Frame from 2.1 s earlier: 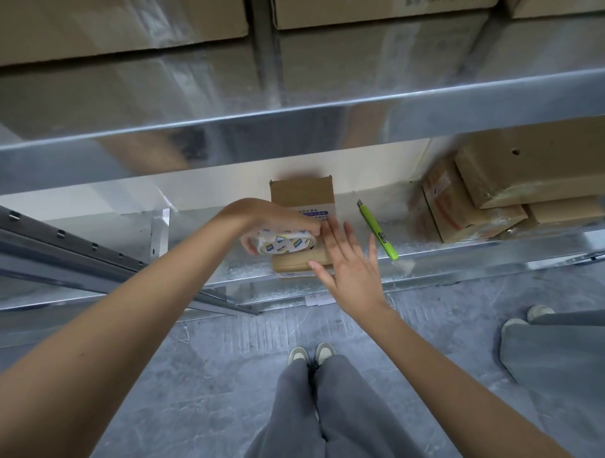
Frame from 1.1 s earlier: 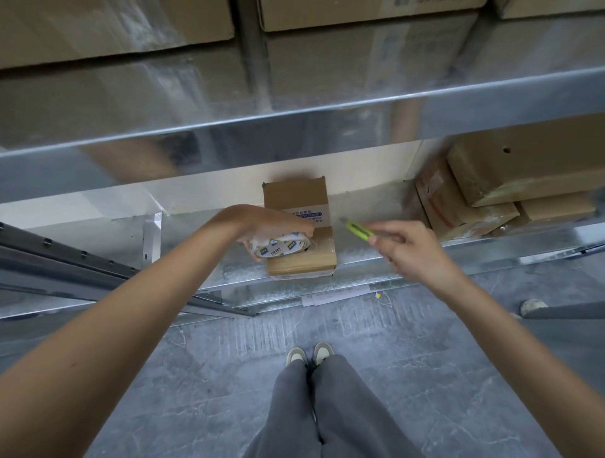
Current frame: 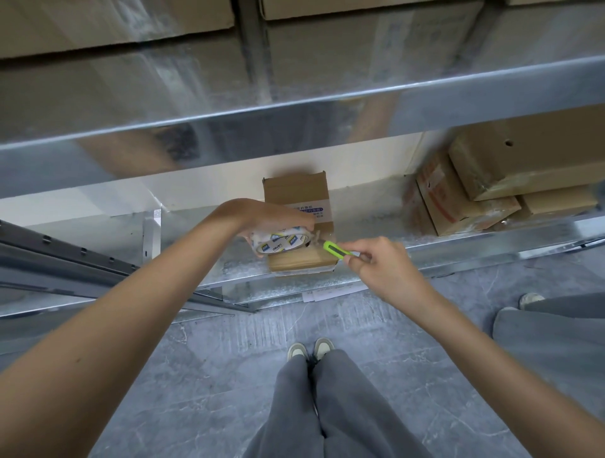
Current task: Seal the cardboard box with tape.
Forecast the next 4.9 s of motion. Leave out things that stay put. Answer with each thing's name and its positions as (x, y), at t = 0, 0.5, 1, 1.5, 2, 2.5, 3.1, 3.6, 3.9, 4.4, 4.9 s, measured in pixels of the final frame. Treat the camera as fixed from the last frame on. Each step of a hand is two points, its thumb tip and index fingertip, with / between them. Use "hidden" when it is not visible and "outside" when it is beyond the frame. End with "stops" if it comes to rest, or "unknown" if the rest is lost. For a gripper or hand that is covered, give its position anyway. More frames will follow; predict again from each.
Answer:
small cardboard box with white printed tape: (300, 221) (300, 221) (300, 221) (300, 221) (290, 222) (285, 233) (288, 233) (283, 234) stops
roll of clear tape: (283, 240) (280, 239) (193, 240) (201, 248) (193, 251) stops
green utility knife: (344, 253) (345, 240) (384, 221) (370, 224) (379, 231) stops
left hand: (311, 235)/(296, 241) (311, 230)/(297, 242) (215, 240)/(208, 228) (221, 256)/(211, 232) (225, 220)/(222, 197) (271, 229)/(274, 200) (269, 226)/(274, 196) (247, 199)/(231, 188) (241, 205)/(244, 209) (240, 202)/(246, 214) (243, 208)/(252, 217)
right hand: (347, 253)/(333, 243) (345, 238)/(328, 226) (395, 233)/(389, 219) (346, 230)/(369, 204) (270, 267)/(303, 214) (295, 204)/(301, 176) (298, 294)/(302, 251) (312, 208)/(319, 216) (273, 213)/(293, 178) (307, 252)/(323, 206) (309, 200)/(324, 193)

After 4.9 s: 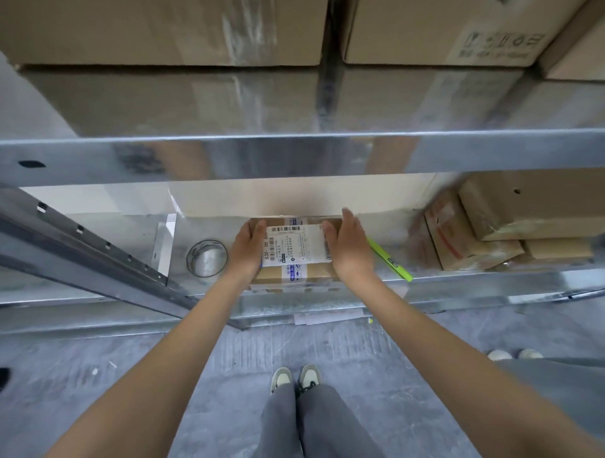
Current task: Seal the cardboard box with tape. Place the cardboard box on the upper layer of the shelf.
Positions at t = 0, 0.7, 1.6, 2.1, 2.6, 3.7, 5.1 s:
small cardboard box with white printed tape: (295, 251) (299, 251) (295, 253) (311, 263) (377, 300) outside outside
left hand: (262, 222)/(269, 231) (265, 219)/(276, 230) (263, 222)/(267, 238) (246, 242)/(268, 254) (319, 308)/(327, 300) unknown
right hand: (326, 221)/(340, 217) (326, 279)/(335, 242) (299, 273)/(314, 235) (362, 247)/(346, 253) (460, 299)/(439, 307) unknown

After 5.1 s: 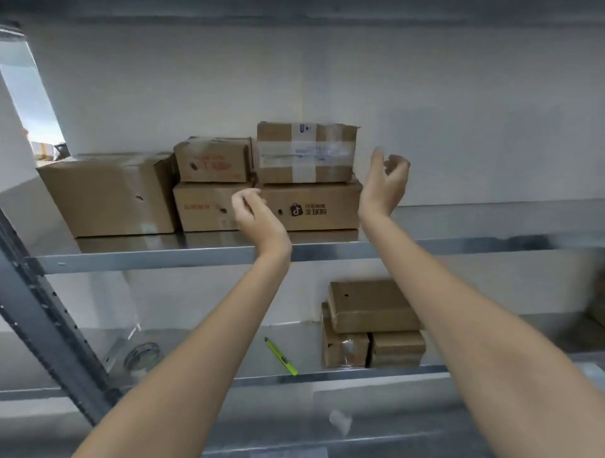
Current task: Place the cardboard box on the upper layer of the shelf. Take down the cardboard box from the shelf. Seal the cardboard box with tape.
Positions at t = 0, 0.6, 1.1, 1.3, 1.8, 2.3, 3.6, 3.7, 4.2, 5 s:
roll of clear tape: (143, 358) (143, 358) (143, 358) (143, 358) (143, 358) (143, 358) (164, 349) (164, 348) (147, 363) (179, 421)
long brown cardboard box: (375, 305) (378, 306) (374, 308) (360, 306) (237, 329) (223, 352) (224, 347) stops
left hand: (251, 196)/(261, 194) (310, 301)/(310, 302) (326, 294)/(336, 298) (307, 295)/(323, 298) (172, 320)/(190, 325) (168, 359)/(172, 351) (151, 355)/(154, 352) (152, 354)/(155, 353) (137, 347)/(138, 361) (168, 392)/(168, 419)
right hand: (379, 150)/(384, 159) (426, 297)/(433, 301) (424, 291)/(419, 300) (409, 291)/(406, 298) (277, 320)/(279, 321) (253, 344)/(262, 344) (163, 329)/(162, 325) (165, 327)/(162, 326) (160, 313)/(158, 315) (184, 296)/(183, 294)

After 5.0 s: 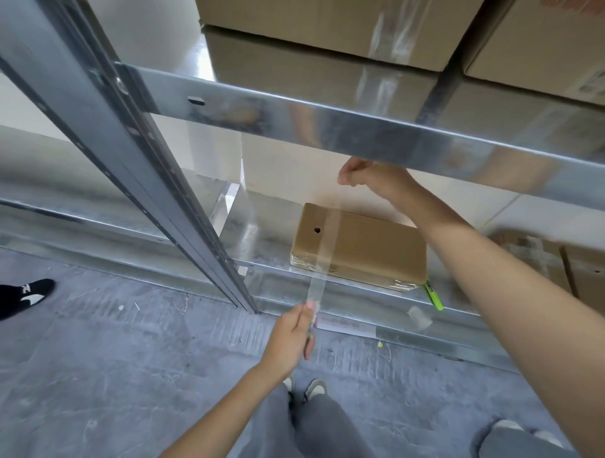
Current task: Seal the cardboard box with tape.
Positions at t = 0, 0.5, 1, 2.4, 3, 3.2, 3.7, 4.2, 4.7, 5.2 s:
roll of clear tape: (310, 319) (305, 312) (302, 310) (307, 319) (298, 303) (299, 300) (294, 306) (292, 307) (290, 301) (287, 294)
left hand: (312, 302)/(312, 330) (302, 301)/(309, 319) (299, 301)/(307, 319) (311, 303)/(296, 264) (306, 287)/(295, 248) (305, 289)/(296, 248) (302, 289)/(295, 248) (302, 290)/(296, 247) (298, 292)/(282, 255) (301, 276)/(296, 269)
right hand: (340, 181)/(342, 178) (328, 194)/(331, 190) (322, 201)/(323, 197) (324, 203)/(321, 198) (320, 216)/(320, 194) (315, 264)/(316, 208) (316, 272)/(309, 234) (323, 288)/(303, 266) (344, 282)/(331, 225) (349, 264)/(335, 221)

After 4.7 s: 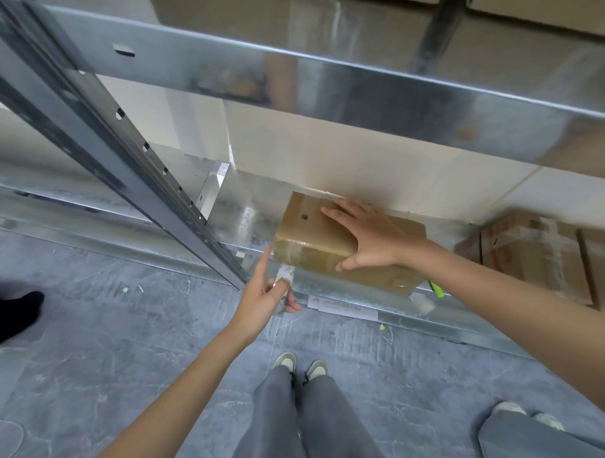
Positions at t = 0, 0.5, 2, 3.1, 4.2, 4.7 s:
roll of clear tape: (282, 286) (278, 279) (295, 253) (284, 213) (263, 233) (264, 233)
long brown cardboard box: (352, 243) (354, 243) (365, 227) (338, 261) (334, 258) (341, 257)
left hand: (287, 278)/(270, 239) (289, 262)/(285, 253) (313, 229)/(293, 196) (263, 229)/(269, 206) (244, 242)/(244, 234) (249, 241)/(247, 236)
right hand: (336, 268)/(324, 206) (340, 248)/(328, 202) (334, 246)/(299, 213) (330, 234)/(335, 200) (304, 231)/(337, 185) (296, 246)/(288, 209)

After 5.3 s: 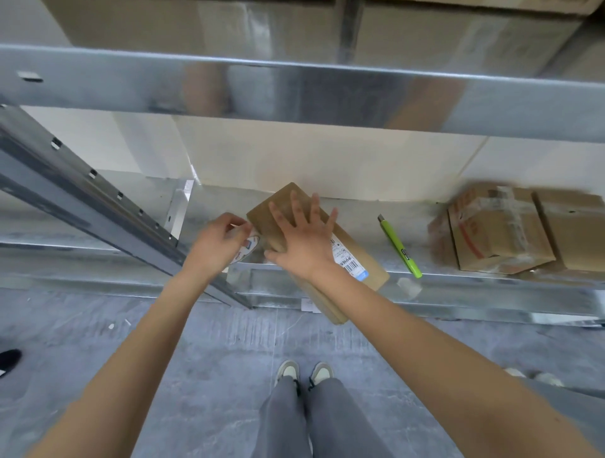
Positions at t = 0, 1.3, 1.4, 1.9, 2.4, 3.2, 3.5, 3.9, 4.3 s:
roll of clear tape: (243, 244) (244, 223) (234, 222) (251, 231) (250, 231) (275, 237) (283, 250) (282, 265) (286, 261)
long brown cardboard box: (318, 252) (318, 264) (319, 260) (328, 255) (326, 257) (343, 248) (346, 244) (352, 240) (357, 241)
left hand: (249, 223)/(247, 227) (270, 201)/(261, 218) (268, 204)/(257, 218) (281, 213)/(274, 219) (281, 217)/(280, 220) (284, 210)/(292, 219) (291, 226)/(296, 225) (290, 247)/(293, 242) (290, 245)/(293, 243)
right hand: (267, 253)/(271, 205) (292, 224)/(294, 197) (294, 221)/(293, 195) (303, 212)/(312, 181) (286, 232)/(295, 184) (311, 227)/(305, 183) (314, 227)/(307, 181) (302, 242)/(297, 188) (396, 232)/(409, 236)

